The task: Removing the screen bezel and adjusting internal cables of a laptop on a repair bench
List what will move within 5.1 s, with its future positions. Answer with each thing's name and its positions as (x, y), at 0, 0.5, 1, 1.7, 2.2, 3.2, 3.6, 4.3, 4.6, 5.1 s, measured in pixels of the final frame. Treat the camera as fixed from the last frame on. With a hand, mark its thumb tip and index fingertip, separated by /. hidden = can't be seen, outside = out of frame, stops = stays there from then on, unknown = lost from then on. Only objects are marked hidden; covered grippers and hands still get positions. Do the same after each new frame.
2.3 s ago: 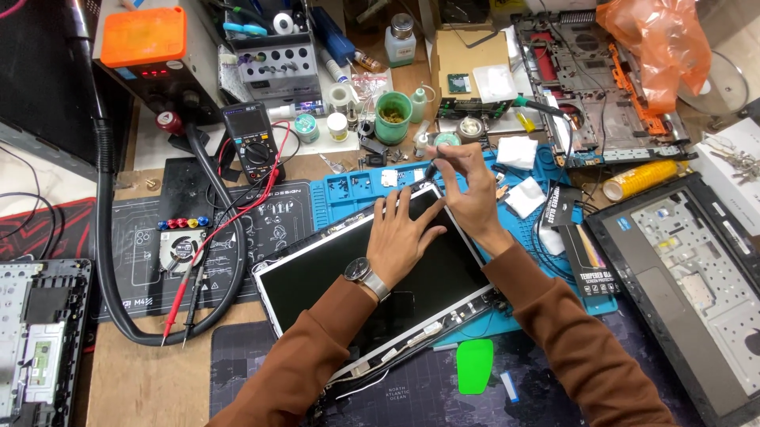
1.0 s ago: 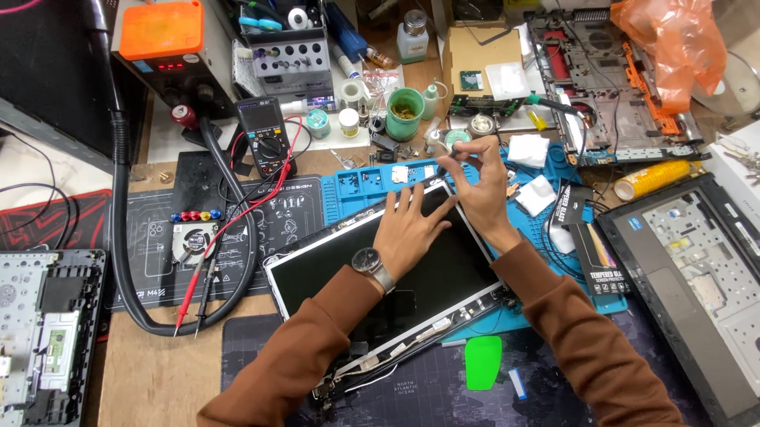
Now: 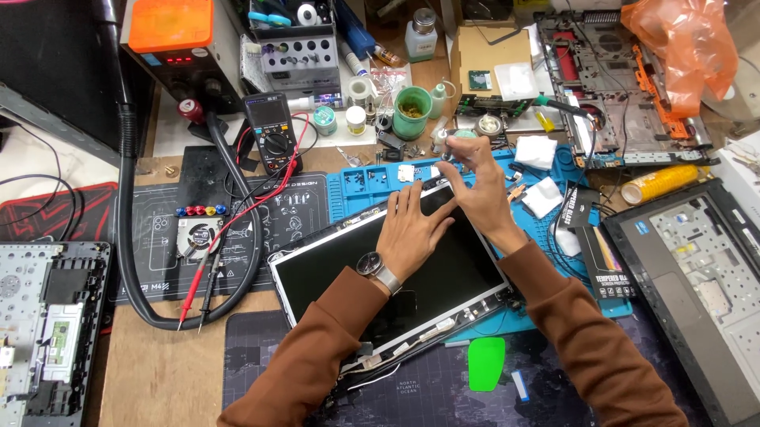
laptop LCD screen assembly: (392, 276) (390, 278) (397, 286) (395, 294) (395, 293) (394, 291) (391, 290) (382, 290) (385, 288) (391, 291)
precision screwdriver: (451, 157) (449, 159) (494, 198) (501, 241) (505, 267) (451, 225) (408, 218) (321, 177) (318, 175) (323, 169)
left hand: (455, 219)/(457, 199) (454, 219)/(456, 198) (349, 261)/(344, 235) (280, 293)/(274, 267) (280, 259)/(281, 239) (307, 213)/(315, 205) (309, 214)/(319, 210) (308, 213)/(318, 209) (310, 214)/(319, 210) (320, 222)/(326, 214)
right hand: (437, 163)/(450, 140) (441, 169)/(458, 145) (485, 205)/(481, 203) (489, 250)/(496, 244) (497, 271)/(503, 271) (446, 239)/(444, 219) (396, 225)/(400, 201) (310, 165)/(308, 155) (313, 178)/(304, 159) (366, 238)/(356, 221)

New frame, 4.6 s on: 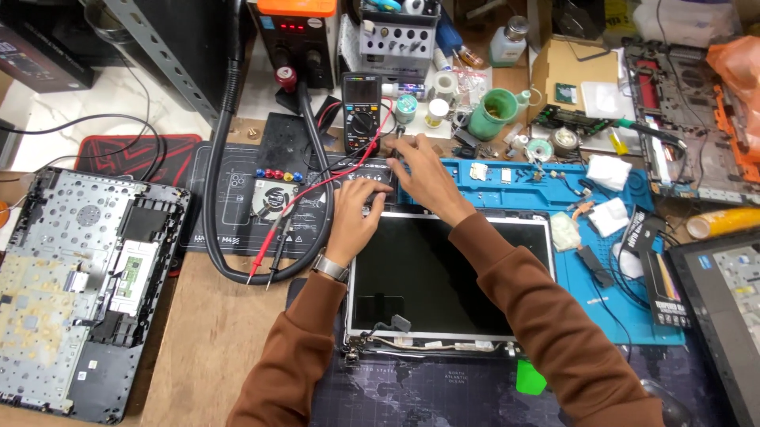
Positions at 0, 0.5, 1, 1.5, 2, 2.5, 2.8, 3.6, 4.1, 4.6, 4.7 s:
black Acer screen bezel: (727, 320) (727, 320) (727, 320) (727, 320) outside outside outside (609, 253) (507, 191) (469, 206) (465, 215)
left hand: (383, 195)/(392, 193) (393, 205)/(399, 199) (545, 257)/(552, 245) (685, 308)/(687, 303) (704, 308)/(700, 301) (669, 280)/(675, 270) (659, 250)/(693, 186) (484, 182)/(480, 190) (378, 237)/(377, 241) (356, 270)/(341, 247) (356, 275)/(342, 255)
right hand: (391, 162)/(386, 142) (445, 227)/(436, 208) (632, 287)/(630, 269) (688, 320)/(717, 307) (693, 323)/(708, 313) (756, 338)/(756, 332) (650, 387)/(641, 354) outside (683, 242)/(703, 231) (589, 248)/(605, 216) (577, 252)/(595, 219)

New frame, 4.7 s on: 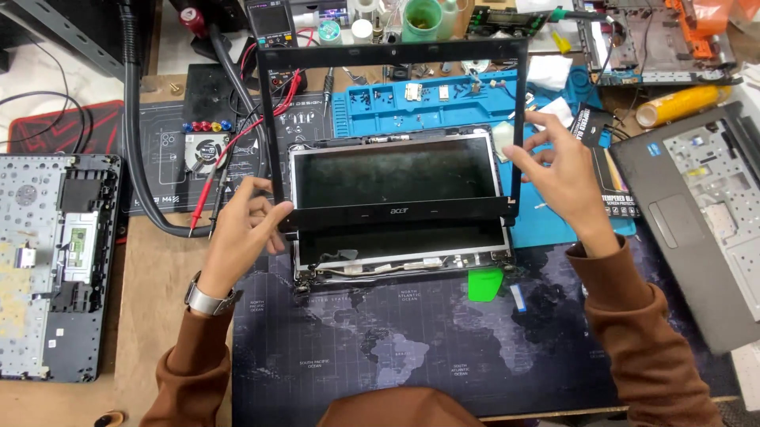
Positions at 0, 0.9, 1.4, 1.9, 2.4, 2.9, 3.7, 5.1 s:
black Acer screen bezel: (395, 134) (312, 130) (276, 124) (267, 110) (275, 34) (269, 48) (258, 38) (258, 38)
left hand: (289, 208)/(275, 191) (219, 190)/(210, 192) (202, 192)/(168, 172) (254, 224)/(244, 198) (232, 157)/(218, 139) (247, 165)/(245, 150) (308, 222)/(298, 203) (288, 207)/(282, 178)
right hand: (507, 150)/(523, 114) (420, 130)/(423, 95) (383, 122)/(389, 87) (391, 130)/(387, 104) (403, 70)/(402, 32) (390, 55)/(386, 20) (381, 141)/(383, 137) (372, 135)/(400, 126)

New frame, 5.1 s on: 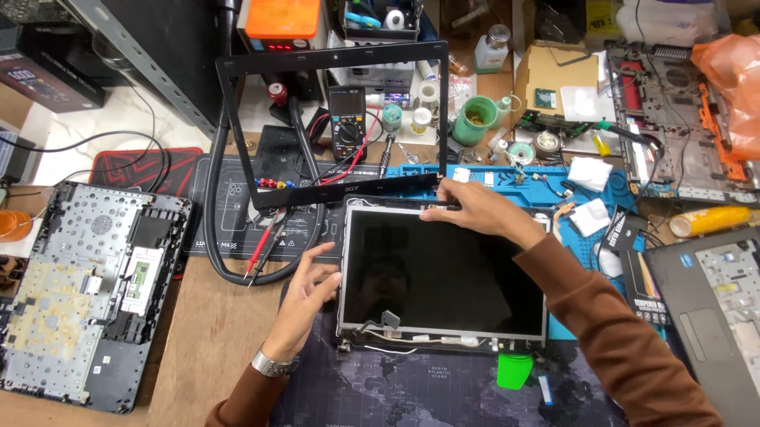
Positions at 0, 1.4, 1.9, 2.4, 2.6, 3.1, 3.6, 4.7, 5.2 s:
laptop LCD screen assembly: (444, 274) (431, 297) (428, 322) (427, 313) (428, 311) (433, 322) stops
left hand: (339, 276)/(335, 245) (392, 240)/(397, 201) (416, 247)/(429, 223) (445, 243)/(471, 239) (449, 241)/(470, 237) (431, 214)/(440, 196) (418, 261)/(413, 235) (404, 274)/(391, 253) (402, 273)/(391, 261)
right hand: (423, 217)/(448, 209) (500, 316)/(503, 299) (500, 387)/(506, 361) (468, 400)/(458, 395) (475, 402)/(458, 403) (478, 252)/(482, 223) (452, 200)/(453, 203) (428, 262)/(426, 258) (429, 261)/(429, 259)

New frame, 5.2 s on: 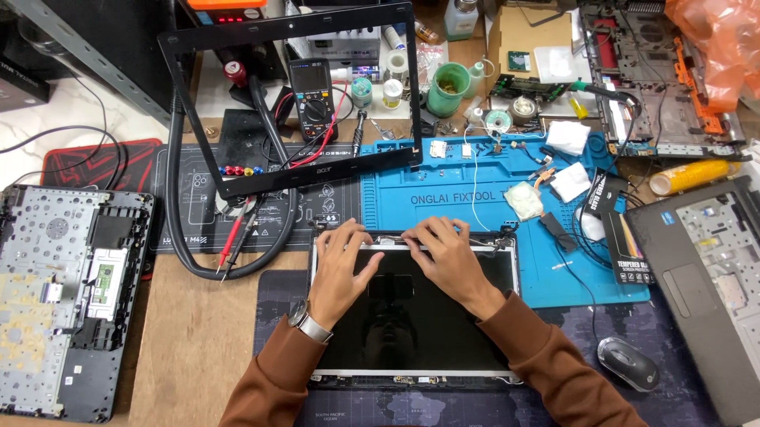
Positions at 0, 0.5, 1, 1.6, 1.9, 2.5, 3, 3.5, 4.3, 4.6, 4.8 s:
left hand: (383, 255)/(371, 244) (378, 254)/(367, 239) (351, 247)/(355, 240) (360, 239)/(361, 237) (359, 255)/(361, 254) (355, 257)/(358, 253) (361, 239)/(362, 234) (360, 235)/(360, 233) (358, 235)/(361, 236) stops
right hand: (409, 240)/(410, 239) (427, 237)/(420, 229) (376, 246)/(378, 240) (377, 233)/(381, 234) (370, 244)/(373, 233) (368, 240)/(374, 240) (369, 237)/(371, 236) (369, 233)/(366, 229) (370, 234)/(369, 233) stops

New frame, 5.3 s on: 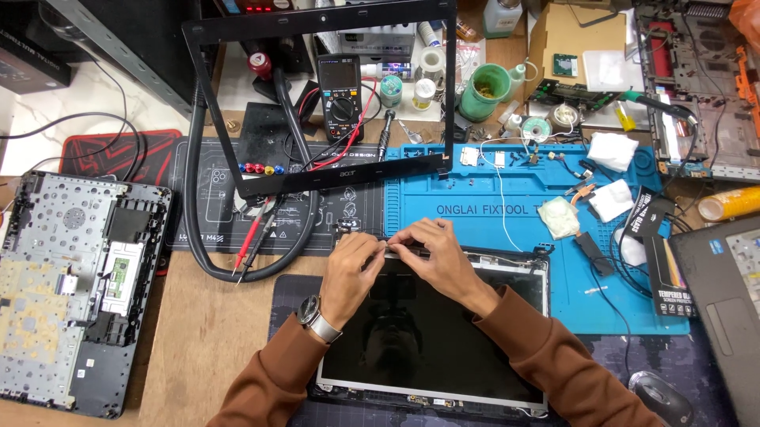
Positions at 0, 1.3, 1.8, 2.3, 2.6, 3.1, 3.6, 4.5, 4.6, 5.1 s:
left hand: (382, 247)/(384, 253) (369, 253)/(376, 247) (371, 255)/(378, 246) (371, 257)/(377, 251) (372, 256)/(377, 248) (374, 257)/(376, 254) (377, 253)/(373, 250) (387, 241)/(385, 236) (387, 242)/(388, 239) (383, 262)/(394, 255)
right hand: (394, 246)/(392, 247) (396, 247)/(395, 245) (395, 243)/(394, 245) (397, 243)/(395, 242) (402, 248)/(403, 250) (403, 251)/(405, 254) (404, 250)/(402, 250) (423, 247)/(414, 244) (422, 250)/(414, 248) (424, 258)/(414, 254)

